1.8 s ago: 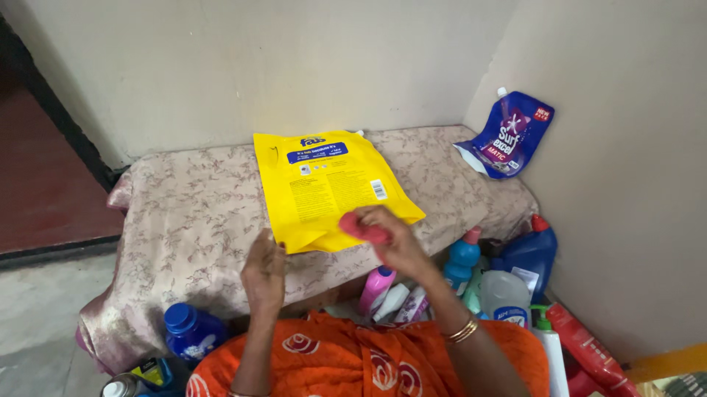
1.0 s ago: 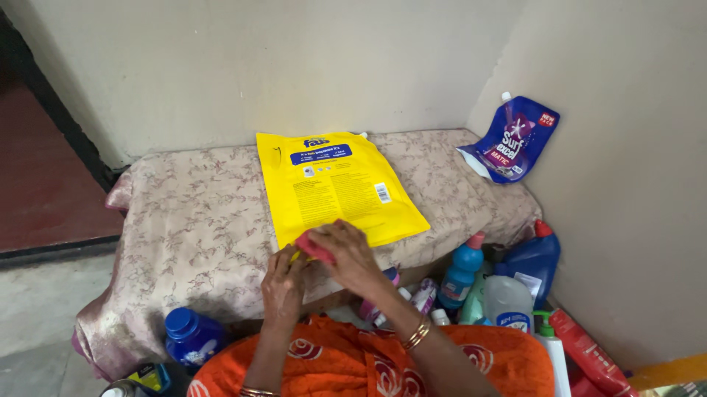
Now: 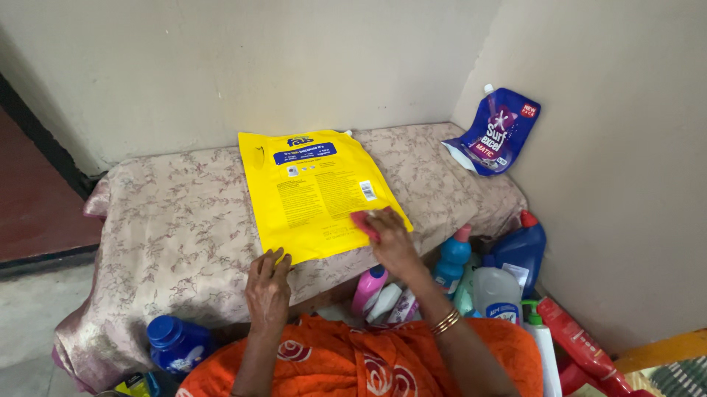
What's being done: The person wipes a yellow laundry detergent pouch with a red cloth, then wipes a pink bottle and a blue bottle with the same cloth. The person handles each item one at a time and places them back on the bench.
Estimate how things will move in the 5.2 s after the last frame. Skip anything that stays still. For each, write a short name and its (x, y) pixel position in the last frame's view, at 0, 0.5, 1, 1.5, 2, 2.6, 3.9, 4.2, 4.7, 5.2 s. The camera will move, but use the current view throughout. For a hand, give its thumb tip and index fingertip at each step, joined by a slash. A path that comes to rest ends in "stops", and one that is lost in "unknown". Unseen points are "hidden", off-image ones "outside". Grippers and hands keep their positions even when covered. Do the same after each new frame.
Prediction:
red cloth: (365, 224) (287, 248) (373, 221) (373, 221) (364, 205) (330, 208) (315, 211) (312, 198) (282, 201) (301, 209)
left hand: (280, 272)/(286, 257) (281, 276)/(286, 260) (282, 266)/(286, 258) (369, 240)/(354, 217) (371, 253)/(359, 225) (365, 249)/(354, 229) (351, 248)/(337, 225) (347, 253)/(337, 229) (344, 252)/(333, 228) (337, 254)/(326, 231)
right hand: (373, 236)/(367, 217) (297, 264)/(290, 241) (377, 226)/(369, 211) (378, 232)/(374, 213) (372, 213)/(367, 197) (338, 223)/(327, 201) (324, 222)/(309, 212) (323, 206)/(311, 193) (295, 211)/(279, 195) (316, 210)/(297, 203)

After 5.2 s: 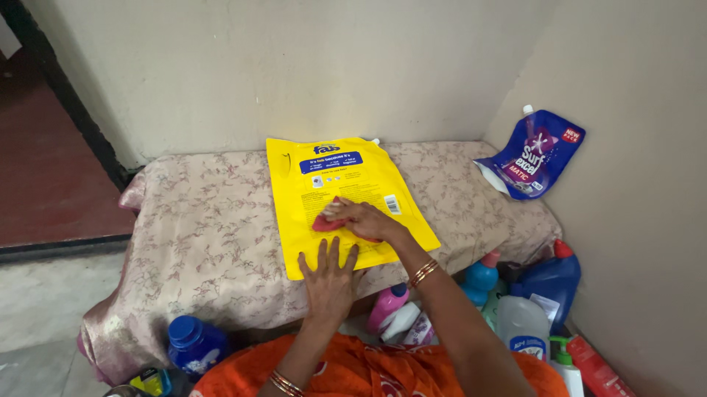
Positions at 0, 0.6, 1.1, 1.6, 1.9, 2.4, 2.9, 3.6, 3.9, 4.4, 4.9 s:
red cloth: (328, 221) (292, 209) (306, 234) (292, 224) (280, 206) (303, 184) (337, 187) (323, 187) (332, 179) (368, 174) (362, 204)
left hand: (364, 271)/(354, 246) (360, 270)/(353, 247) (359, 271)/(351, 245) (357, 273)/(353, 248) (355, 272)/(350, 251) (357, 275)/(354, 246) (363, 273)/(354, 243) (355, 251)/(350, 235) (356, 252)/(355, 229) (374, 269)/(364, 229) (340, 272)/(362, 242)
right hand: (343, 223)/(324, 215) (309, 212)/(291, 204) (328, 238)/(301, 241) (307, 226)/(287, 225) (295, 210)/(278, 203) (321, 190)/(305, 178) (349, 195)/(339, 181) (342, 193)/(326, 181) (351, 186)/(335, 173) (380, 187)/(374, 170) (379, 213)/(367, 203)

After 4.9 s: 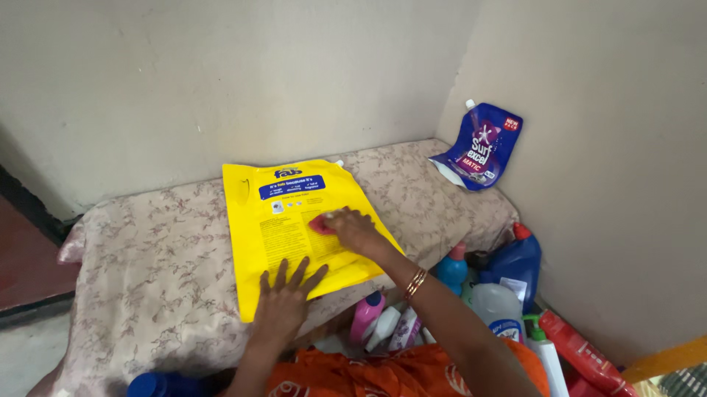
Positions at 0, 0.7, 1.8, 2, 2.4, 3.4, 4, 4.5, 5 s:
yellow detergent pouch: (307, 233) (295, 258) stops
red cloth: (323, 224) (300, 207) (290, 221) (275, 218) (275, 196) (257, 228) (247, 197) (254, 217) (220, 224)
left hand: (305, 300)/(324, 266) (289, 329)/(308, 297) (328, 273)/(316, 245) (328, 272)/(317, 245) (327, 272)/(317, 246) (309, 265)/(289, 242) stops
right hand: (341, 231)/(328, 222) (315, 213)/(299, 201) (309, 227)/(290, 219) (295, 218)/(276, 212) (292, 200)/(276, 192) (279, 226)/(257, 227) (265, 200)/(250, 191) (271, 222)/(261, 212) (252, 222)/(216, 222)

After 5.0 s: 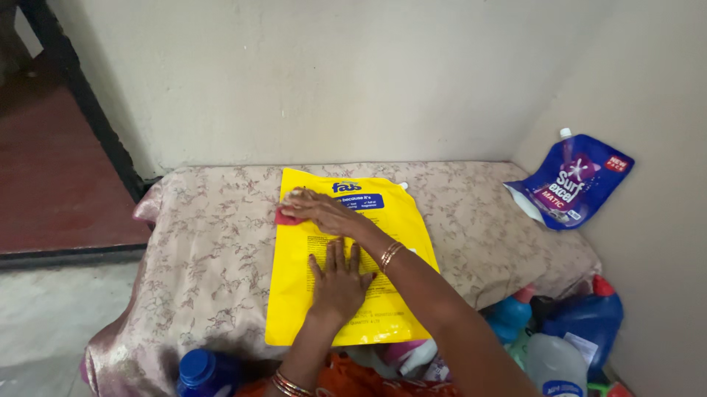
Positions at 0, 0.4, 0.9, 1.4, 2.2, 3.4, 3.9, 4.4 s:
yellow detergent pouch: (351, 254) (351, 254) (351, 254) (351, 254) (351, 254) (355, 276) (369, 269) (488, 193)
red cloth: (288, 214) (285, 186) (320, 189) (371, 191) (394, 290) (468, 256) stops
left hand: (372, 274)/(353, 245) (368, 278)/(352, 246) (371, 277)/(352, 248) (369, 276)/(352, 246) (360, 275)/(348, 248) (289, 271)/(280, 256) (283, 282)/(272, 255) (371, 210)/(363, 180)
right hand: (316, 216)/(282, 210) (307, 193)/(283, 180) (337, 195)/(320, 185) (387, 200)/(373, 186) (422, 303)/(394, 294) (431, 279)/(436, 264) (453, 293)/(444, 259) (560, 271)/(547, 239)

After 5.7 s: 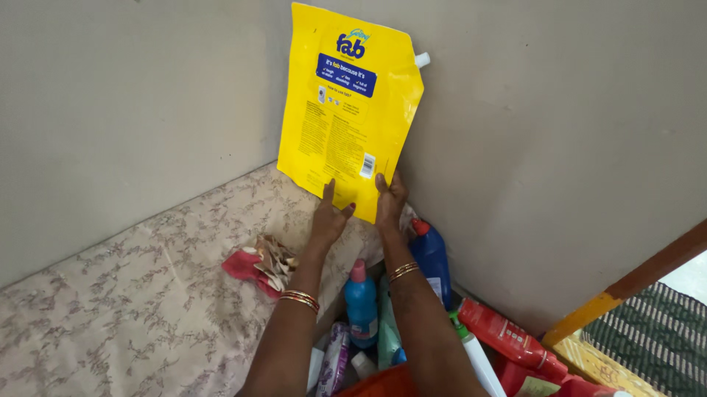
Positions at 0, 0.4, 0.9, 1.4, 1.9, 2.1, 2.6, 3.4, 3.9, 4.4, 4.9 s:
yellow detergent pouch: (346, 110) (349, 113) (347, 114) (344, 119) (334, 128) stops
red cloth: (263, 267) (263, 267) (263, 267) (263, 267) (263, 267) (263, 267) (263, 267) (256, 303) (275, 372) (336, 363) (338, 358)
left hand: (354, 206)/(330, 181) (357, 212)/(332, 189) (360, 215)/(336, 192) (359, 236)/(346, 216) (321, 312)/(321, 287) (297, 326)/(296, 305) (266, 324)/(262, 316) (226, 352)/(205, 330) (254, 382)/(234, 354) outside/(242, 391) outside/(265, 393)
right hand: (377, 174)/(379, 166) (378, 173)/(380, 164) (373, 181)/(379, 175) (382, 256)/(376, 246) (324, 340)/(319, 323) (305, 365)/(301, 345) (313, 382)/(315, 359) (293, 310)/(289, 312) outside/(251, 358) (327, 366)/(319, 349) (335, 362)/(325, 345)

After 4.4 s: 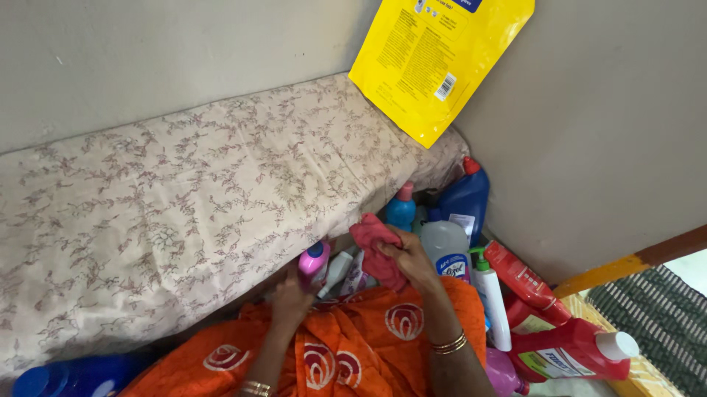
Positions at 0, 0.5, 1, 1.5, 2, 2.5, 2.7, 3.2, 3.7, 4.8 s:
red cloth: (381, 249) (381, 248) (342, 211) (231, 207) (237, 202) (236, 197) (248, 204) (224, 208) (224, 222) (223, 220)
pink bottle with blue cap: (314, 265) (334, 271) (241, 216) (177, 170) (181, 168) (179, 168) (172, 169) (170, 181) (153, 184) (192, 188)
left hand: (320, 282)/(292, 257) (331, 284)/(314, 260) (248, 223)/(231, 202) (178, 179)/(174, 163) (174, 186)/(185, 166) (169, 187)/(181, 163) (163, 187)/(174, 164) (160, 201)/(182, 172) (145, 212)/(171, 184) (184, 216)/(208, 191)
right hand: (378, 246)/(372, 233) (381, 248)/(375, 233) (347, 212)/(344, 184) (229, 232)/(222, 193) (242, 218)/(228, 195) (232, 204)/(218, 189) (246, 213)/(235, 199) (220, 221)/(206, 207) (225, 244)/(203, 231) (224, 244)/(202, 230)

